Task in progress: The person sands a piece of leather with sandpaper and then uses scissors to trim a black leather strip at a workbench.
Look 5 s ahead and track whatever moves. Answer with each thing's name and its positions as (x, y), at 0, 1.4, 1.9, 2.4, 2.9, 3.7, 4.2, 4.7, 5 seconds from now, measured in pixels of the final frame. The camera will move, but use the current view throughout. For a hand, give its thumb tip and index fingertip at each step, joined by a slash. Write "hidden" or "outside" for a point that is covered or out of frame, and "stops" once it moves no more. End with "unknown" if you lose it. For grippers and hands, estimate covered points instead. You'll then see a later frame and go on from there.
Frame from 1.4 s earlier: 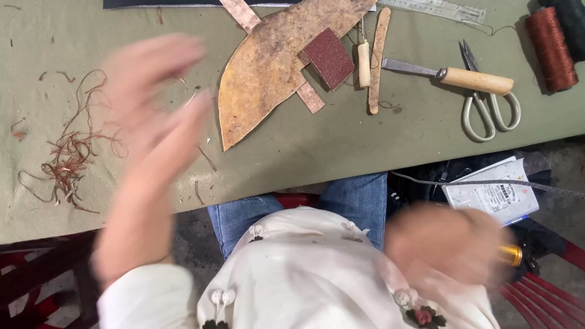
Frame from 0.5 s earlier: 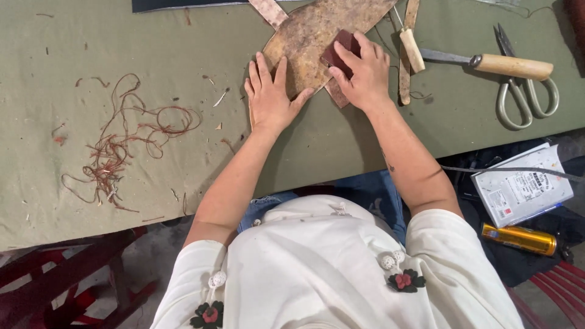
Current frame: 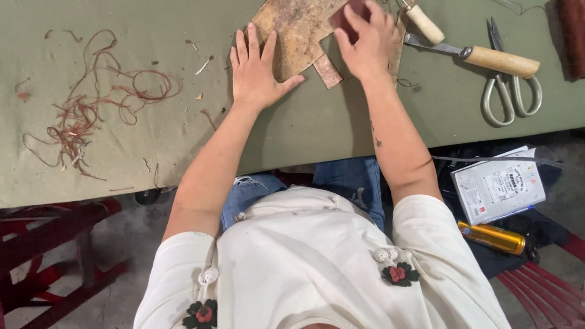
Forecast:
reddish-brown sandpaper: (351, 18) (337, 20) (346, 6) (356, 4) (336, 13) (335, 14) (364, 7) (342, 19) (330, 23)
curved tan leather piece: (297, 23) (294, 31) (299, 19) (304, 15) (300, 18) (302, 14) (309, 12) (303, 17) (298, 16)
left hand: (303, 77)/(272, 32) (286, 58)/(272, 33) (284, 58)/(269, 34) (277, 58)/(270, 37) (272, 62)/(260, 39) (271, 62)/(260, 44) (279, 68)/(268, 47) (272, 58)/(244, 25) (271, 53)/(238, 26)
right hand: (333, 34)/(341, 14) (327, 30)/(334, 8) (331, 23)/(337, 3) (337, 18)/outside (316, 34)/(323, 11) (323, 42)/(327, 18) (353, 26)/(367, 3) (331, 43)/(338, 20) (321, 44)/(327, 19)

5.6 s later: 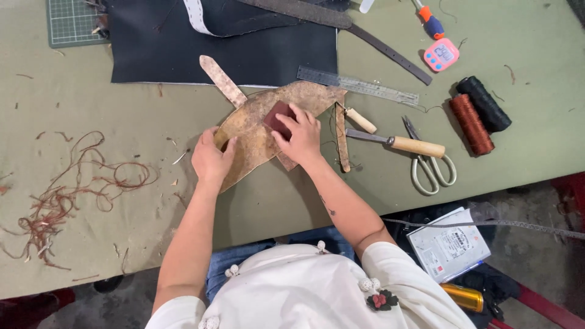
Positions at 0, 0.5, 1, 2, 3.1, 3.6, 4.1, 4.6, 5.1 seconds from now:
reddish-brown sandpaper: (281, 119) (279, 111) (259, 129) (283, 110) (259, 126) (267, 119) (285, 108) (269, 117) (261, 101)
curved tan leather piece: (261, 123) (281, 119) (290, 116) (272, 127) stops
black leather strip with white stitched backing: (219, 32) (219, 32) (219, 32) hidden hidden (227, 35) (233, 47) (241, 63) (190, 75)
wide gray-brown leather strap: (297, 9) (297, 9) (297, 9) (297, 9) (297, 9) (297, 9) (301, 34) (305, 56) (305, 56)
left hand: (237, 140)/(218, 131) (245, 124)/(235, 119) (243, 124)/(236, 121) (234, 123)/(236, 120) (235, 88)/(224, 83) (203, 44)/(213, 44) unknown
right hand: (273, 134)/(276, 116) (269, 129)/(272, 109) (255, 146)/(252, 126) (275, 125)/(278, 107) (259, 141)/(258, 121) (263, 135)/(266, 115) (279, 120)/(284, 101) (263, 127)/(274, 101) (292, 154)/(294, 160)

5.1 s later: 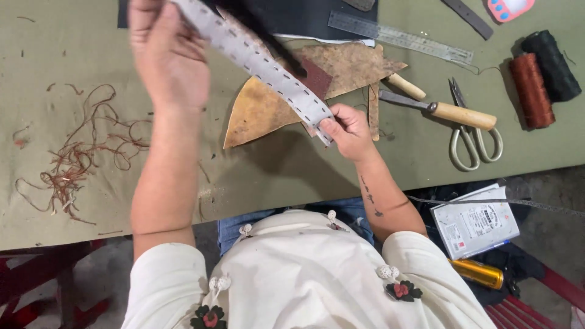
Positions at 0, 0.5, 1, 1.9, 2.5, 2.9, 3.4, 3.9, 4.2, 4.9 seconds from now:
curved tan leather piece: (306, 82) (311, 82) (295, 59) (281, 60) stops
black leather strip with white stitched backing: (206, 18) (234, 82) (223, 65) (218, 63) (224, 65) (225, 65) (220, 68) (235, 77) (217, 68) (216, 74)
metal scissors: (468, 125) (468, 125) (468, 125) (468, 125) (468, 125) (468, 125) (465, 128) (525, 154) (368, 101) (258, 114)
small wooden-handled awl: (402, 84) (402, 84) (402, 84) (381, 90) (357, 91) stops
left hand: (179, 8)/outside (276, 155)/(259, 103) (245, 108)/(222, 81) (301, 107)/(295, 82) (320, 118)/(320, 92) (290, 112)/(309, 99) (314, 126)/(319, 109) (274, 75)/(275, 82) (246, 67)/(247, 65) (211, 62)/(208, 58)
right hand: (322, 120)/(323, 127) (348, 111)/(345, 109) (470, 112)/(471, 114) (378, 91)/(382, 83) (403, 120)/(416, 107) (506, 110)/(507, 106) (461, 154)/(477, 146) (518, 149)/(525, 144) (360, 124)/(357, 110) (277, 135)/(258, 139)

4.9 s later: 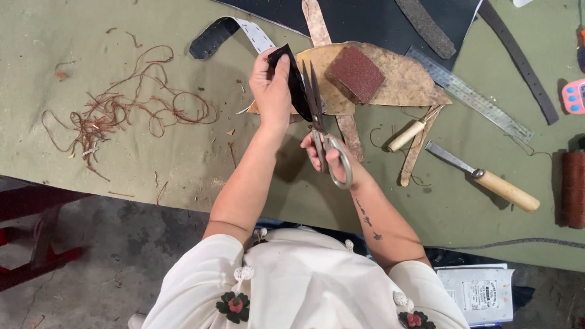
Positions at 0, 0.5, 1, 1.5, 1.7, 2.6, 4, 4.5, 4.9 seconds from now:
black leather strip with white stitched backing: (283, 71) (290, 71) (306, 84) (312, 88) (309, 87) (304, 86) (343, 117) (343, 116) (347, 121)
metal scissors: (319, 126) (314, 125) (332, 118) (351, 110) (361, 107) (325, 125) (395, 115) (415, 112) (401, 115)
left hand: (283, 58)/(283, 54) (287, 68)/(298, 52) (318, 75)/(326, 71) (327, 81)/(336, 79) (311, 71)/(313, 72) (299, 65)/(303, 54) (354, 107)/(349, 116) (347, 98)/(345, 106) (354, 106)/(349, 114)
right hand: (333, 154)/(303, 148) (324, 141)/(298, 151) (343, 135)/(311, 143) (360, 126)/(330, 137) (364, 134)/(336, 130) (339, 153)/(308, 143) (368, 105)/(378, 102) (381, 105)/(390, 108) (374, 105)/(380, 105)

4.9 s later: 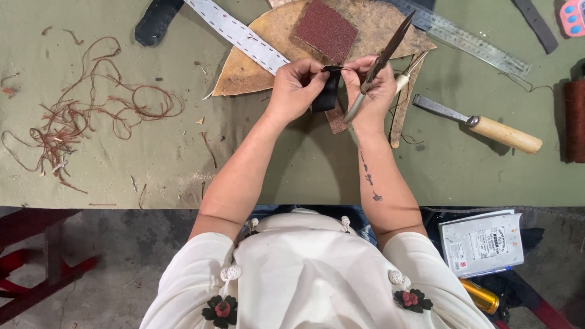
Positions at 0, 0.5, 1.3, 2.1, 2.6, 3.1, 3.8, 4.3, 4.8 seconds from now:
black leather strip with white stitched backing: (320, 90) (320, 90) (317, 88) (324, 89) (325, 90) (325, 90) (314, 68) (339, 54) (341, 52)
metal scissors: (373, 73) (367, 83) (376, 79) (365, 80) (364, 79) (370, 76) (336, 77) (378, 47) (406, 64)
left hand: (325, 71)/(322, 82) (327, 71)/(322, 82) (323, 65)/(325, 69) (329, 73)/(334, 73) (328, 69)/(331, 69) (328, 72)/(334, 71) (297, 48)/(302, 50) (266, 48)/(278, 38) (259, 37)/(271, 27)
right hand: (346, 66)/(352, 66) (341, 69)/(347, 69) (352, 67)/(359, 67) (341, 68)/(350, 66) (336, 70)/(345, 64) (343, 66)/(351, 65) (310, 90)/(327, 61) (360, 71)/(372, 60) (377, 59)/(387, 51)

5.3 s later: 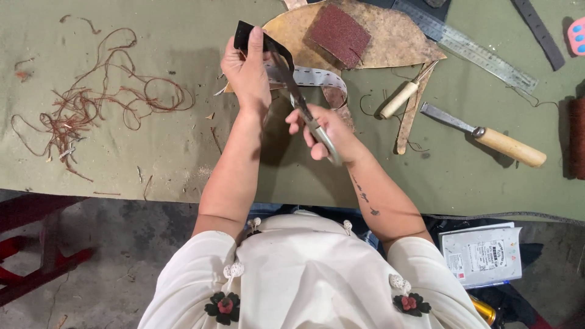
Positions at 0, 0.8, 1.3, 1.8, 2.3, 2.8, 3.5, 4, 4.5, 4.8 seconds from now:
black leather strip with white stitched backing: (292, 69) (302, 65) (334, 47) (315, 54) (312, 56) (312, 53) (319, 59) (319, 56) (313, 56) (314, 57)
metal scissors: (301, 105) (344, 83) (325, 85) (302, 93) (302, 94) (307, 90) (316, 87) (318, 84) (302, 95) (306, 94)
left hand: (256, 31)/(261, 41) (282, 39)/(274, 45) outside (248, 23)/(243, 27) (250, 26)/(242, 35) (218, 47)/(259, 2) (296, 44)/(294, 40) (283, 38)/(289, 36) (267, 36)/(273, 27) (272, 38)/(272, 47)
right hand: (322, 153)/(291, 122) (341, 119)/(322, 92) (335, 127)/(306, 104) (324, 127)/(292, 119) (329, 122)/(292, 122) (334, 117)/(295, 119) (333, 113)/(305, 120) (335, 124)/(301, 115) (325, 126)/(292, 125) (328, 125)/(294, 122)

